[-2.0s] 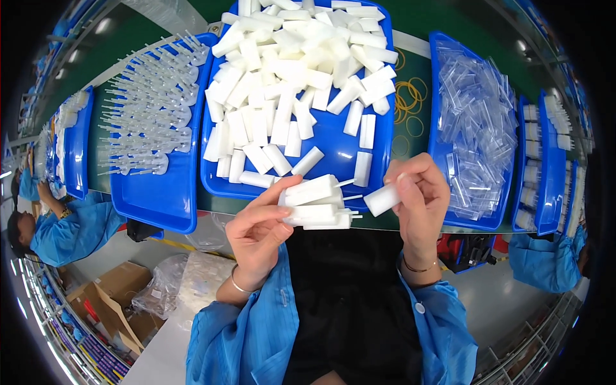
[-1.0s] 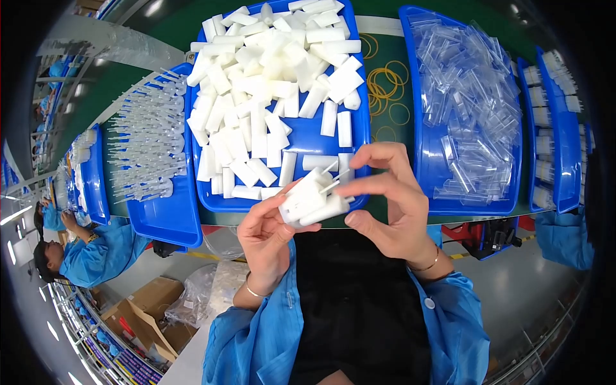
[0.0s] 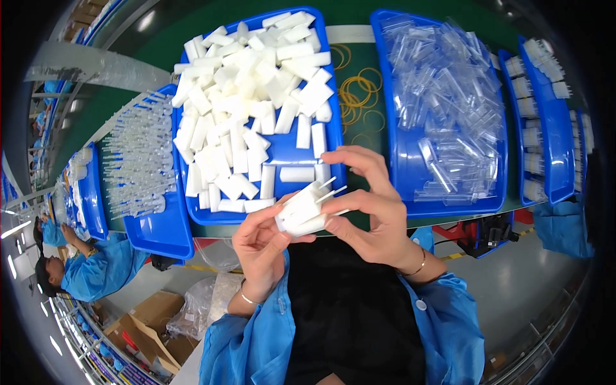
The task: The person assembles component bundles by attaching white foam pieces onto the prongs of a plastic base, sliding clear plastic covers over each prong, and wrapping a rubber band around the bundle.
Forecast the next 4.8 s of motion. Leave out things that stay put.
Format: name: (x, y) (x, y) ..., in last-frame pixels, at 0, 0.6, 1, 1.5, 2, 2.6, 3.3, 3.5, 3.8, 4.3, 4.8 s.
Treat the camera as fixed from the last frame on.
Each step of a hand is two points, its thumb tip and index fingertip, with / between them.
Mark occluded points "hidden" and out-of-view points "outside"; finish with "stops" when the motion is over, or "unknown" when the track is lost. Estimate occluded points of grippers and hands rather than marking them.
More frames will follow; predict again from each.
pronged plastic base with foam pieces: (304, 211) (308, 211) (306, 208) (311, 224) (309, 223) (304, 220) (300, 219) (299, 220) (301, 221) (294, 227) (294, 230)
clear plastic cover: hidden hidden hidden (449, 192) (379, 210) (370, 217) (345, 219) (343, 218) (336, 221) (331, 227) (330, 233)
left hand: (286, 235)/(278, 202) (281, 231)/(281, 205) (280, 229)/(280, 200) (287, 245)/(285, 215) (292, 252)/(282, 223) (288, 248)/(277, 218) (292, 249)/(271, 223) (292, 249)/(272, 225) (295, 246)/(286, 228) (298, 247)/(295, 232) (305, 252)/(300, 238)
right hand: (327, 223)/(329, 211) (431, 150)/(445, 135) (427, 137)/(439, 118) (460, 172)/(453, 167) (393, 208)/(394, 191) (380, 221)/(381, 204) (355, 221)/(355, 208) (352, 222)/(353, 208) (349, 231)/(356, 213) (345, 228)/(346, 214) (348, 234)/(344, 220)

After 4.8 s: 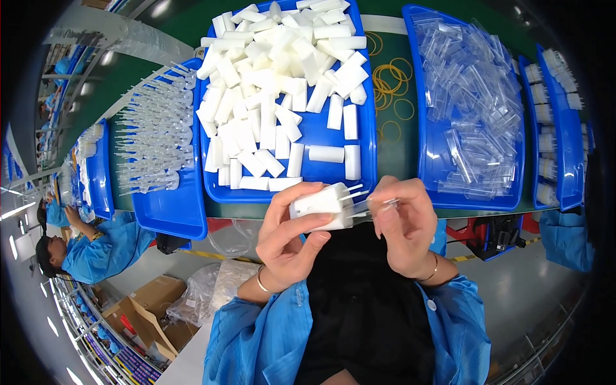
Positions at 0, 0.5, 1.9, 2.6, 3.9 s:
pronged plastic base with foam pieces: (322, 207) (317, 211) (338, 208) (330, 209) (343, 231)
clear plastic cover: (362, 211) (349, 222) (367, 201) (362, 207) (352, 234)
left hand: (332, 232)/(328, 215) (333, 233)/(326, 222) (321, 236)/(325, 204) (319, 241)/(314, 208) (329, 258)/(332, 211)
right hand: (380, 213)/(377, 197) (370, 223)/(369, 210) (379, 200)/(375, 187) (381, 207)/(379, 193) (367, 244)/(372, 223)

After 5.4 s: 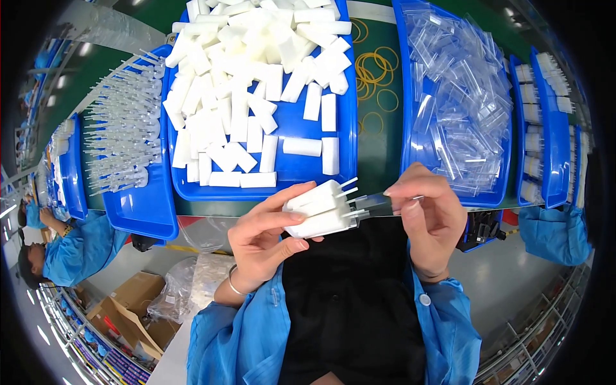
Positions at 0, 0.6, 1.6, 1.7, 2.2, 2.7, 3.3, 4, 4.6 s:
pronged plastic base with foam pieces: (319, 210) (313, 206) (304, 209) (308, 205) (317, 213) (327, 227) (335, 223) (340, 222) (315, 229)
clear plastic cover: (379, 203) (355, 212) (339, 221) (345, 215) (359, 211) (342, 231) (337, 235) (342, 234) (313, 242)
left hand: (307, 244)/(305, 214) (306, 236)/(307, 215) (317, 232)/(310, 222) (310, 233)/(306, 218) (304, 248)/(293, 191) (308, 265)/(305, 205) (309, 262)/(307, 198) (322, 261)/(318, 199) (279, 234)/(295, 187)
right hand: (402, 201)/(399, 188) (365, 213)/(368, 199) (354, 221)/(353, 211) (360, 213)/(360, 204) (371, 215)/(357, 180) (387, 237)/(331, 169) (365, 232)/(324, 178) (383, 240)/(330, 178) (421, 121)/(427, 100)

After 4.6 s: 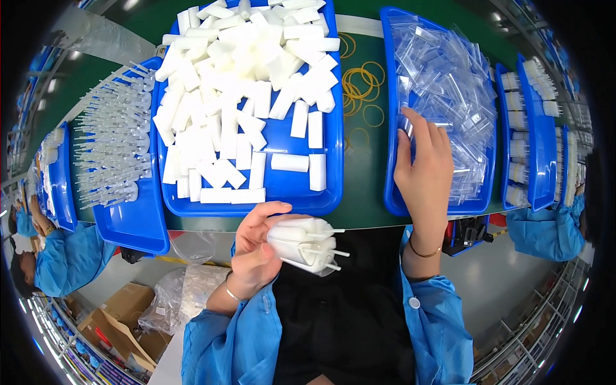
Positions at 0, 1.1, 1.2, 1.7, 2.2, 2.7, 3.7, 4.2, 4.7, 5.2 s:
pronged plastic base with foam pieces: (302, 244) (306, 220) (305, 220) (296, 211) (301, 217) (293, 219) (310, 224) (324, 240) (328, 238) (315, 232)
clear plastic cover: hidden (367, 228) (363, 226) (351, 229) (346, 227) (329, 234) (349, 221) (336, 243) (334, 247) (317, 243)
left hand: (268, 249)/(282, 203) (298, 256)/(290, 227) (299, 255)/(290, 227) (293, 251)/(278, 220) (302, 246)/(302, 230) (307, 247)/(298, 234) (300, 255)/(288, 207) (310, 275)/(305, 220) (310, 278)/(307, 211) (284, 257)/(292, 201)
right hand: (404, 135)/(410, 114) (381, 229)/(384, 212) (378, 228)/(380, 213) (363, 233)/(365, 216) (359, 235)/(367, 218) (348, 238)/(348, 224) (365, 233)/(343, 189) (376, 244)/(313, 171) (378, 252)/(318, 174) (406, 153)/(417, 144)

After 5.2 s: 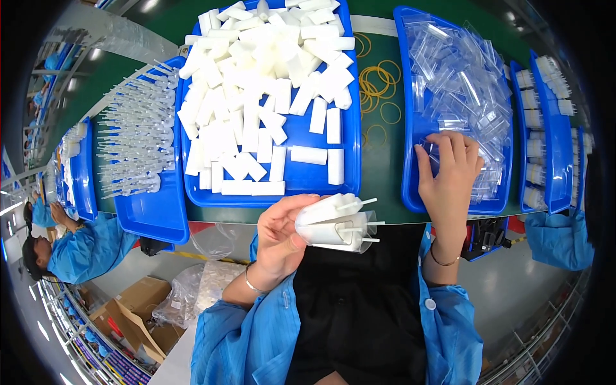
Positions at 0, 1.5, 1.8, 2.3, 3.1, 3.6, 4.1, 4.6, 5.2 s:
pronged plastic base with foam pieces: (332, 223) (343, 229) (345, 229) (343, 229) (343, 224) (332, 214) (330, 212) (323, 207) (326, 208)
clear plastic cover: hidden hidden hidden hidden (451, 184) (399, 216) (383, 219) (371, 222) (368, 222)
left hand: (301, 246)/(311, 193) (313, 236)/(328, 206) (314, 237)/(331, 209) (316, 238)/(331, 212) (322, 249)/(326, 217) (326, 248)/(319, 217) (319, 246)/(312, 211) (311, 236)/(303, 204) (308, 232)/(308, 206)
right hand: (424, 150)/(435, 141) (426, 147)/(430, 132) (428, 148)/(429, 133) (424, 147)/(425, 132) (468, 179)/(471, 169) (426, 210)/(424, 196) (407, 215)/(408, 203) (389, 221)/(393, 210) (391, 222)/(394, 212)

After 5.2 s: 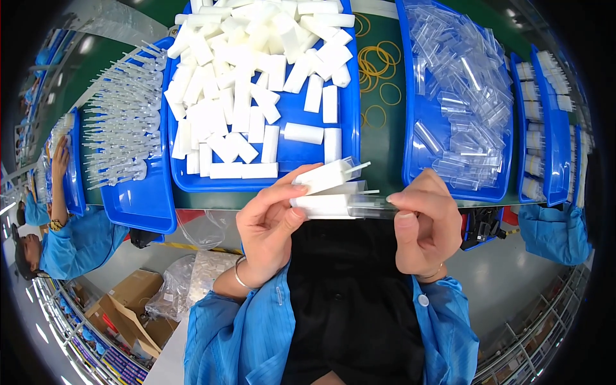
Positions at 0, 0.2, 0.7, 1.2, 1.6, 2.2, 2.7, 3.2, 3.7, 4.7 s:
pronged plastic base with foam pieces: (323, 191) (325, 192) (324, 199) (315, 202) (330, 205) (338, 206) (347, 222) (349, 231) (353, 226) (353, 221)
clear plastic cover: (371, 206) (371, 205) (364, 209) (354, 218) (379, 207) (382, 202) (359, 232) (350, 242) (353, 237) (352, 231)
left hand: (304, 217)/(304, 188) (305, 215)/(307, 189) (326, 225)/(331, 210) (331, 230)/(323, 217) (318, 233)/(322, 216) (322, 237)/(315, 189) (324, 265)/(320, 205) (326, 274)/(323, 221) (333, 268)/(328, 217) (339, 254)/(335, 212)
right hand: (395, 206)/(399, 195) (390, 210)/(397, 198) (387, 210)/(394, 194) (378, 219)/(381, 205) (394, 209)/(398, 197) (413, 203)/(380, 145) (419, 234)/(343, 148) (398, 249)/(346, 160) (388, 239)/(353, 163) (380, 235)/(346, 166)

